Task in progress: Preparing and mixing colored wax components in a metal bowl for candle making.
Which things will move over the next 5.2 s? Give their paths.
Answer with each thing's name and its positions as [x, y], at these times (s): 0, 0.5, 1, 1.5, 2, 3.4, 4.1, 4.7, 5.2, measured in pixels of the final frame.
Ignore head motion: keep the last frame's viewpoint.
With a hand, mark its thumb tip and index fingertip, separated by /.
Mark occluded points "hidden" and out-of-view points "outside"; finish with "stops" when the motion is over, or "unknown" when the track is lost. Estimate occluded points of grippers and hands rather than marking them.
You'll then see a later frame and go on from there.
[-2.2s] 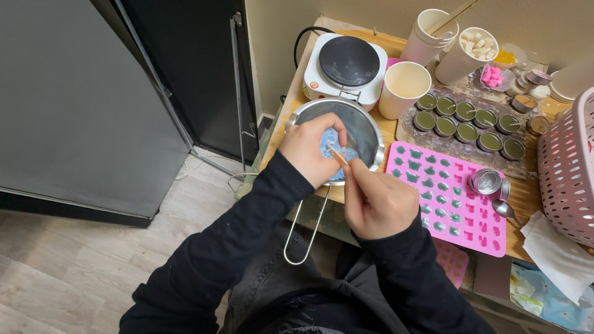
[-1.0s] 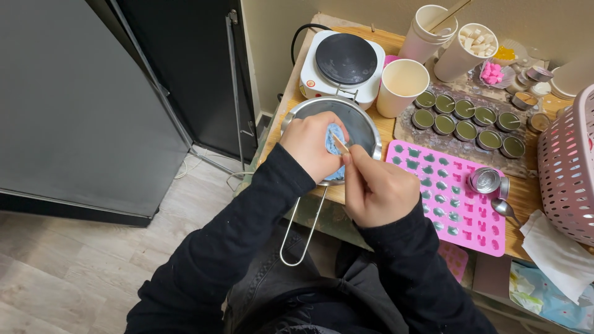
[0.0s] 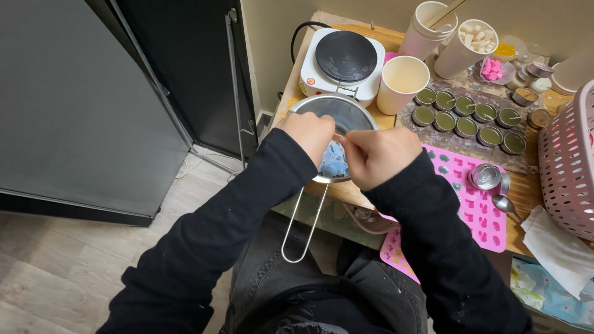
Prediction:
small round metal tealight tin: [329, 134] [328, 130] [330, 136] [329, 136] [329, 132] [338, 130] [335, 131] [333, 124] [335, 122]
flat wooden stick: [339, 138] [353, 129] [350, 130] [342, 136] [349, 127] [342, 140] [347, 133] [352, 135] [357, 121]
left hand: [320, 138]/[320, 133] [319, 139]/[329, 127] [334, 153]/[342, 134] [330, 147]/[338, 132] [326, 140]/[340, 119] [327, 132]/[341, 126] [327, 135]/[340, 124] [334, 141]/[345, 125] [338, 142]/[349, 122]
right hand: [344, 143]/[352, 151] [369, 136]/[373, 135] [366, 137]/[364, 135] [357, 141]/[353, 137] [367, 139]/[362, 127] [358, 153]/[353, 143] [362, 148]/[357, 137] [364, 150]/[359, 140] [367, 138]/[365, 129]

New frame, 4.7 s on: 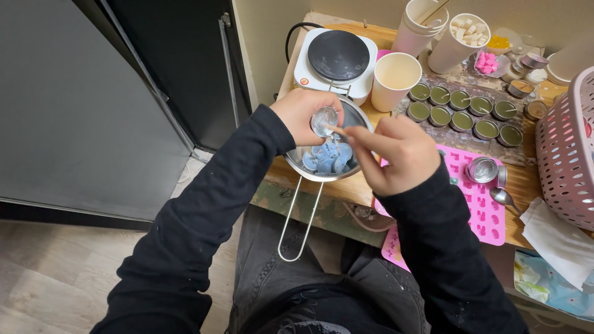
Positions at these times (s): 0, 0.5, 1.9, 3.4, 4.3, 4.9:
flat wooden stick: [341, 132] [345, 117] [338, 141] [348, 122] [341, 131] [335, 144]
left hand: [326, 138]/[335, 121] [329, 139]/[340, 119] [336, 147]/[340, 131] [327, 130]/[342, 117] [327, 133]/[340, 120] [331, 140]/[335, 123]
right hand: [353, 146]/[347, 136] [356, 133]/[352, 125] [367, 149]/[349, 136] [374, 143]/[359, 131] [368, 148]/[354, 135] [363, 169]/[342, 147]

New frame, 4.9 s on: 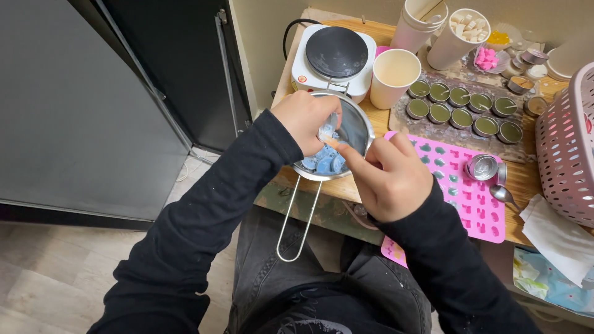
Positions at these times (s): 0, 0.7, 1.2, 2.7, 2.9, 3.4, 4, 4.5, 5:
small round metal tealight tin: [327, 129] [329, 130] [333, 135] [331, 136] [326, 131] [329, 133] [318, 131] [288, 133] [278, 150]
flat wooden stick: [333, 143] [341, 140] [344, 142] [335, 143] [338, 149] [328, 142] [339, 142] [311, 147] [314, 150]
left hand: [329, 138]/[333, 121] [320, 134]/[334, 124] [324, 135]/[338, 126] [326, 139]/[340, 126] [321, 129]/[333, 121] [325, 134]/[335, 121] [314, 127]/[322, 118] [302, 135]/[296, 119] [301, 150]/[288, 136]
right hand: [361, 168]/[339, 146] [363, 155]/[354, 143] [362, 147]/[354, 139] [363, 152]/[350, 140] [373, 157]/[351, 148] [362, 154]/[339, 144] [366, 157]/[347, 144] [331, 162]/[318, 143] [339, 163]/[322, 149]

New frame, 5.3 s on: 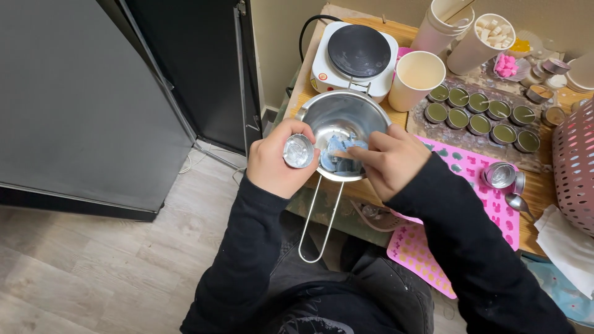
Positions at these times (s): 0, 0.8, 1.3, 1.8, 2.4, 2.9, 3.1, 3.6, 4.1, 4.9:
small round metal tealight tin: [298, 151] [335, 168] [335, 172] [335, 171] [336, 169] [338, 165] [338, 159] [305, 149] [292, 166] [300, 172]
flat wooden stick: [343, 154] [353, 163] [354, 176] [352, 177] [349, 180] [354, 175] [353, 175] [373, 143] [363, 157] [365, 162]
left hand: [319, 151]/[308, 136] [359, 176]/[350, 157] [350, 173]/[350, 159] [348, 175]/[347, 159] [347, 173]/[348, 156] [343, 164]/[347, 148] [333, 161]/[345, 140] [317, 148]/[311, 135] [307, 164]/[301, 151] [313, 170]/[310, 156]
right hand: [369, 166]/[351, 153] [378, 173]/[376, 164] [384, 186]/[380, 174] [382, 193]/[374, 176] [377, 193]/[371, 175] [378, 187]/[376, 178] [374, 190]/[372, 186] [397, 152]/[393, 145] [384, 167]/[374, 155] [388, 171]/[380, 160]

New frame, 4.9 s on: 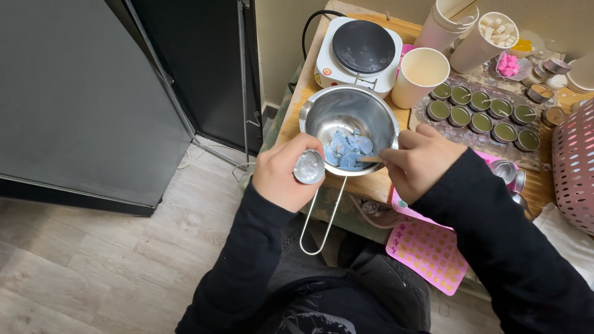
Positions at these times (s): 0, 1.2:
small round metal tealight tin: [308, 167] [427, 272]
flat wooden stick: [371, 159] [485, 177]
left hand: [320, 165]/[318, 151] [455, 306]/[446, 269]
right hand: [394, 169]/[387, 158] [498, 194]/[479, 198]

